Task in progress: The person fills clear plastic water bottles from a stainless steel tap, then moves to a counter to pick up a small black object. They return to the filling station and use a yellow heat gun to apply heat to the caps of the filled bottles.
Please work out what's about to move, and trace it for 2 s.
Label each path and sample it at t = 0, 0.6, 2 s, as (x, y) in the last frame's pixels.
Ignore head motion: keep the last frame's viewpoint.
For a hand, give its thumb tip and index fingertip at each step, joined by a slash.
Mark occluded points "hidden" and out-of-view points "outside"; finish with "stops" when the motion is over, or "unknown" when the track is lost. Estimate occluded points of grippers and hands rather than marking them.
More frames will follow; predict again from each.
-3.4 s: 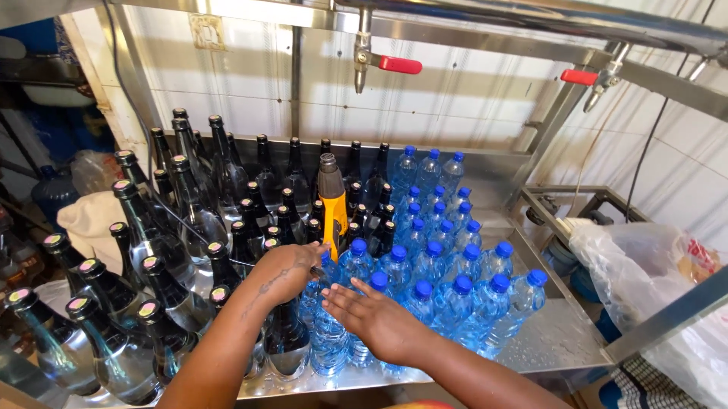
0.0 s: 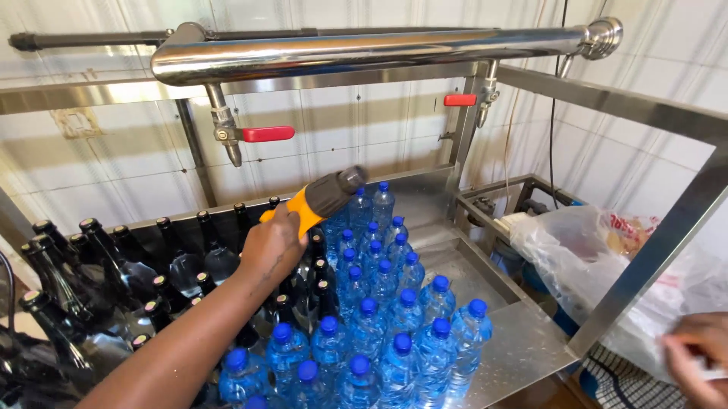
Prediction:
yellow and black heat gun: (309, 206) (481, 218) (617, 407)
left hand: (304, 236)/(293, 227) (461, 257)/(437, 242) (199, 287)/(258, 261)
right hand: (663, 340)/(664, 346) (420, 294)/(405, 258) outside

